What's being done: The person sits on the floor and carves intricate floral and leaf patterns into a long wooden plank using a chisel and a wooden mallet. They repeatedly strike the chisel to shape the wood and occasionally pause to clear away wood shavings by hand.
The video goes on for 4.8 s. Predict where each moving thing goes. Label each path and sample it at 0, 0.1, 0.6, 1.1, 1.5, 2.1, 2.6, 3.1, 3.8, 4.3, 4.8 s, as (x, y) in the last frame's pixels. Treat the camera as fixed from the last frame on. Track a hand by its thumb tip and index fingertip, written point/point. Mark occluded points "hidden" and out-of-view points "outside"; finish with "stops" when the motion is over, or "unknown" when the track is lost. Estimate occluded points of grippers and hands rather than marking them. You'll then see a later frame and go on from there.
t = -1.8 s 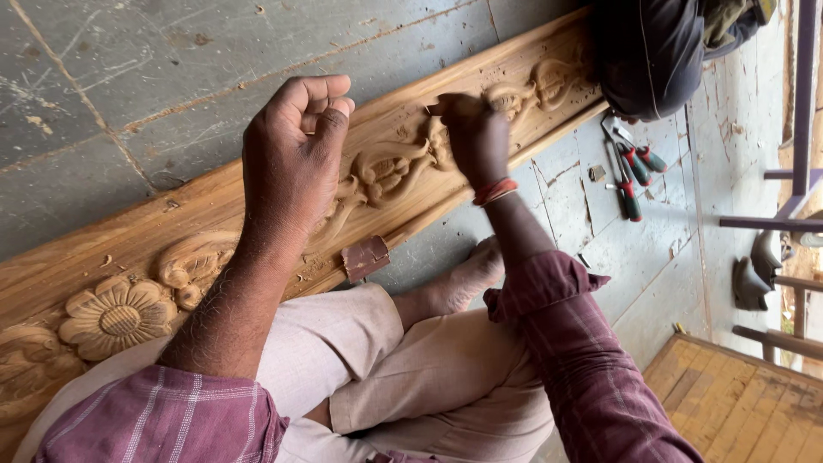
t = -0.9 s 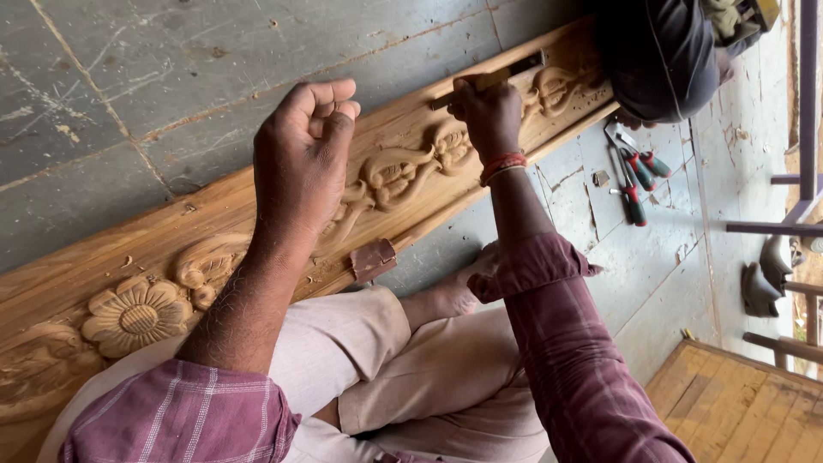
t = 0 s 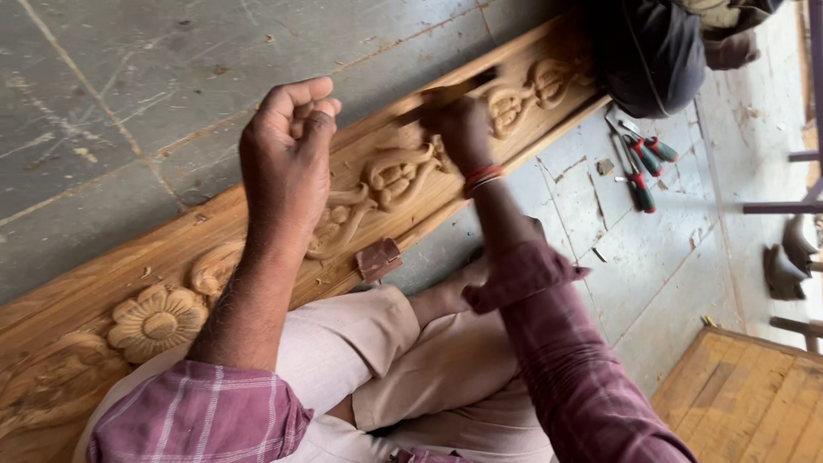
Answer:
wooden-handled chisel: (447, 96) (476, 85) (491, 158) (446, 188) (485, 185) (410, 223) (372, 255) (376, 239) (449, 211) (421, 220) (418, 234)
reddish-brown sandpaper piece: (378, 260) (378, 260) (378, 260) (394, 262) (405, 264) (235, 206) (181, 263) stops
left hand: (326, 105)/(327, 88) (329, 104)/(331, 89) (355, 125)/(355, 112) (398, 269)/(395, 248) (392, 252)/(388, 228) (235, 220)/(220, 201) (96, 303)/(52, 283) (78, 348)/(42, 334) (76, 357)/(43, 344) (92, 339)/(68, 325) (85, 371)/(76, 355)
right hand: (424, 105)/(420, 104) (445, 90)/(443, 94) (458, 154)/(456, 144) (438, 188)/(438, 183) (479, 181)/(476, 177) (403, 225)/(398, 222) (369, 248)/(364, 244) (370, 241)/(365, 237) (424, 211)/(421, 222) (397, 228)/(403, 234) (402, 245)/(399, 241)

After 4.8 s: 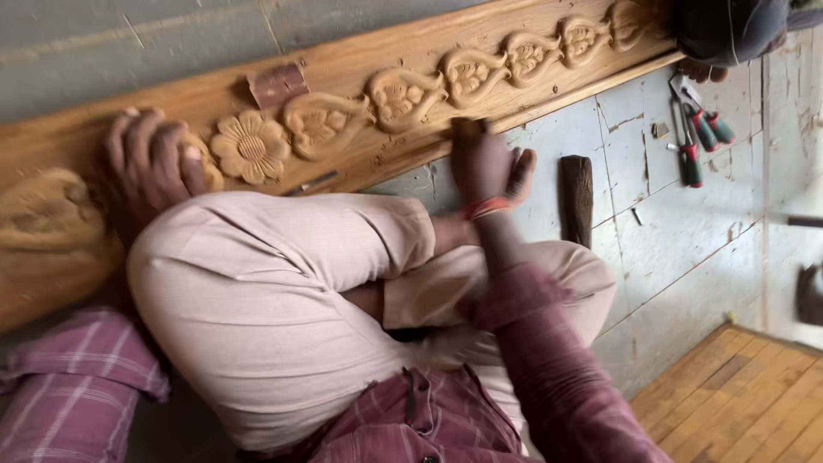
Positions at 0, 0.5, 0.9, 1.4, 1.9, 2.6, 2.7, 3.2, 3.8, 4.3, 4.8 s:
wooden-handled chisel: (471, 127) (420, 137) (460, 112) (430, 118) (522, 106) (420, 107) (451, 95) (617, 151) (468, 130) (362, 163) (407, 149)
thin metal carving tool: (309, 184) (309, 184) (309, 184) (309, 184) (309, 184) (309, 184) (309, 184) (350, 148) (252, 187) (166, 221) (166, 221)
left hand: (188, 156)/(182, 144) (162, 156)/(166, 137) (170, 151)/(171, 132) (164, 153)/(169, 131) (166, 147)/(171, 130) (185, 127)/(177, 100) (174, 110)/(172, 92) (329, 147)/(324, 147) (306, 155)/(305, 154) (367, 215)/(325, 154) (425, 202)/(363, 156)
right hand: (454, 136)/(451, 133) (411, 133)/(407, 129) (443, 110)/(441, 124) (419, 113)/(415, 112) (495, 106)/(489, 103) (422, 110)/(420, 111) (430, 104)/(426, 103) (605, 127)/(577, 121) (444, 126)/(442, 120) (338, 166)/(343, 159) (379, 155)/(384, 149)

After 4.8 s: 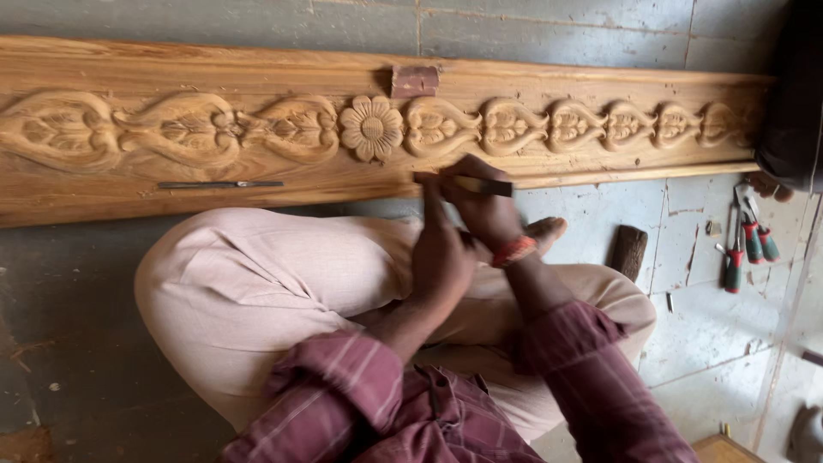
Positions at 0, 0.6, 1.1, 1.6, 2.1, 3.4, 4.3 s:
wooden-handled chisel: (464, 183) (494, 167) (504, 163) (514, 158) (444, 155) (487, 159) (474, 165)
left hand: (466, 238)/(421, 178) (501, 222)/(449, 167) (510, 215)/(463, 155) (508, 212)/(474, 154) (447, 198)/(406, 151) (486, 218)/(449, 164) (477, 203)/(433, 156)
right hand: (437, 181)/(443, 177) (459, 171)/(468, 162) (478, 160)/(484, 157) (487, 159)/(499, 154) (423, 149)/(423, 148) (461, 163)/(458, 160) (446, 160)/(452, 156)

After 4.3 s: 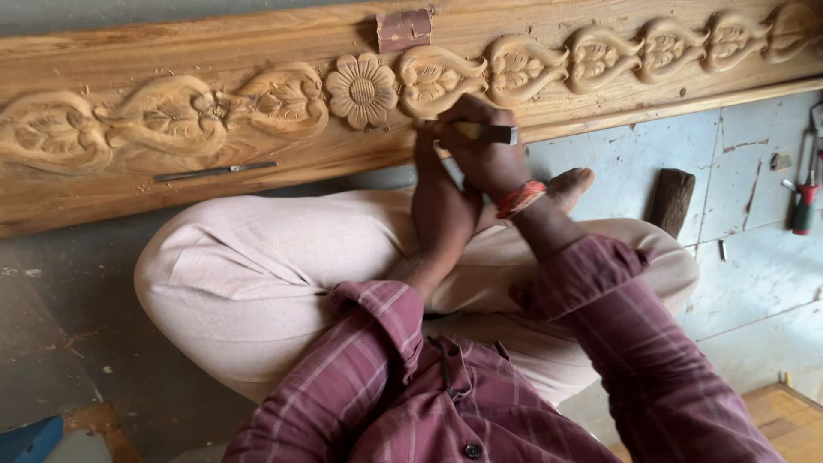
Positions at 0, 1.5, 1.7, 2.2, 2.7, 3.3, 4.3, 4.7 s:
wooden-handled chisel: (468, 131) (486, 114) (525, 83) (533, 88) (518, 125) (520, 124) (536, 113) (579, 107)
left hand: (475, 172)/(423, 126) (511, 177)/(450, 127) (530, 155)/(475, 93) (523, 152)/(481, 84) (524, 186)/(468, 123) (540, 187)/(476, 132) (534, 172)/(505, 108) (527, 158)/(514, 113)
right hand: (437, 129)/(443, 124) (465, 130)/(463, 121) (486, 94)/(484, 93) (496, 93)/(500, 90) (486, 128)/(490, 123) (487, 137)/(495, 129) (512, 113)/(517, 110) (540, 116)/(542, 112)

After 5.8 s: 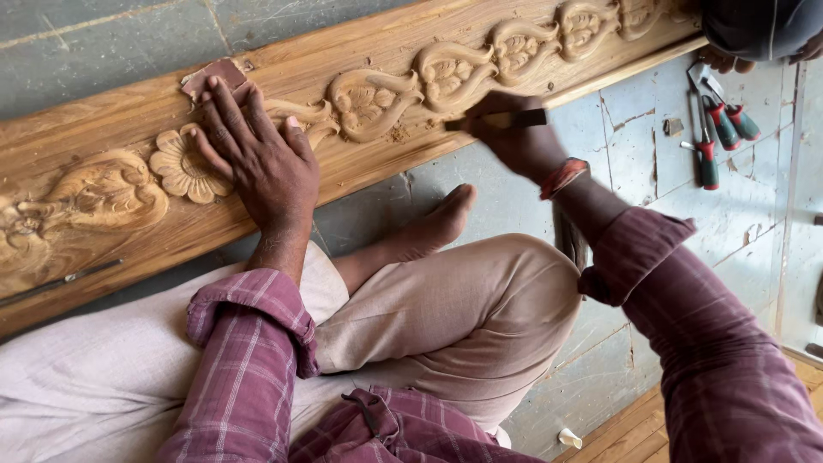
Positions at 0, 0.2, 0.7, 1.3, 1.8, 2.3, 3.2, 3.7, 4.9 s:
wooden-handled chisel: (496, 121) (423, 141) (423, 135) (475, 119) hidden hidden hidden hidden hidden
long carved wooden plank: (192, 163) (192, 163) (192, 163) (192, 163) (192, 163) (192, 163) (278, 201) (251, 240) (119, 208)
left hand: (288, 116)/(247, 86) (287, 114)/(247, 82) (292, 112)/(250, 80) (295, 110)/(257, 78) (403, 169)/(384, 149) (370, 164)/(365, 159) (439, 203)/(435, 204) (379, 259)/(373, 257) (483, 273)/(478, 256)
right hand: (464, 124)/(466, 119) (406, 149)/(405, 140) (406, 144)/(405, 139) (449, 122)/(452, 115) (535, 229)/(543, 234) (703, 199)/(783, 196) (454, 116)/(462, 108) (576, 190)/(565, 203) (579, 271)/(578, 265)

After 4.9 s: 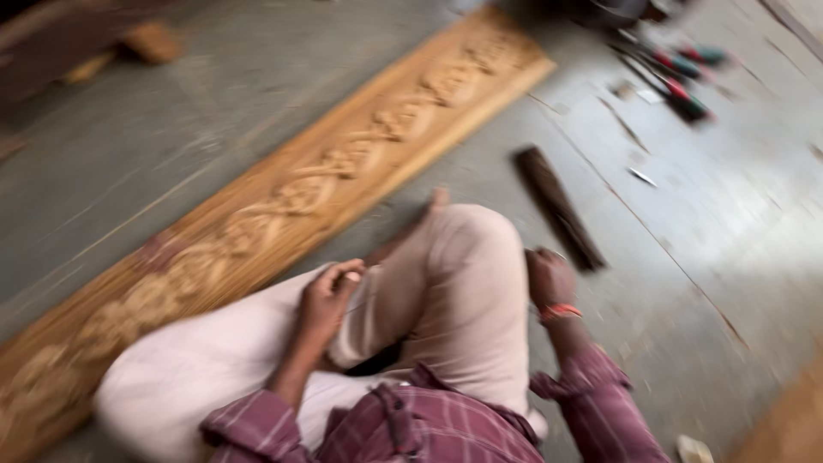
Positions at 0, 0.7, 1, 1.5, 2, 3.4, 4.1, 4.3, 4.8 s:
wooden-handled chisel: hidden (570, 173) (422, 148) (309, 202) (305, 203) (341, 196) (323, 215) (378, 180) (374, 170)
left hand: (354, 274)/(357, 266) (348, 278)/(356, 271) (346, 261)/(335, 246) (197, 241)/(185, 232) (217, 240)/(211, 229) (222, 236)/(217, 226) (223, 239)/(218, 226) (222, 239)/(216, 225) (227, 232)/(221, 220)
right hand: (526, 263)/(524, 257) (555, 203)/(557, 195) (393, 168)/(395, 162) (294, 224)/(293, 218) (292, 216)/(289, 213) (321, 206)/(321, 202) (310, 224)/(310, 220) (359, 193)/(360, 190) (353, 187)/(356, 182)

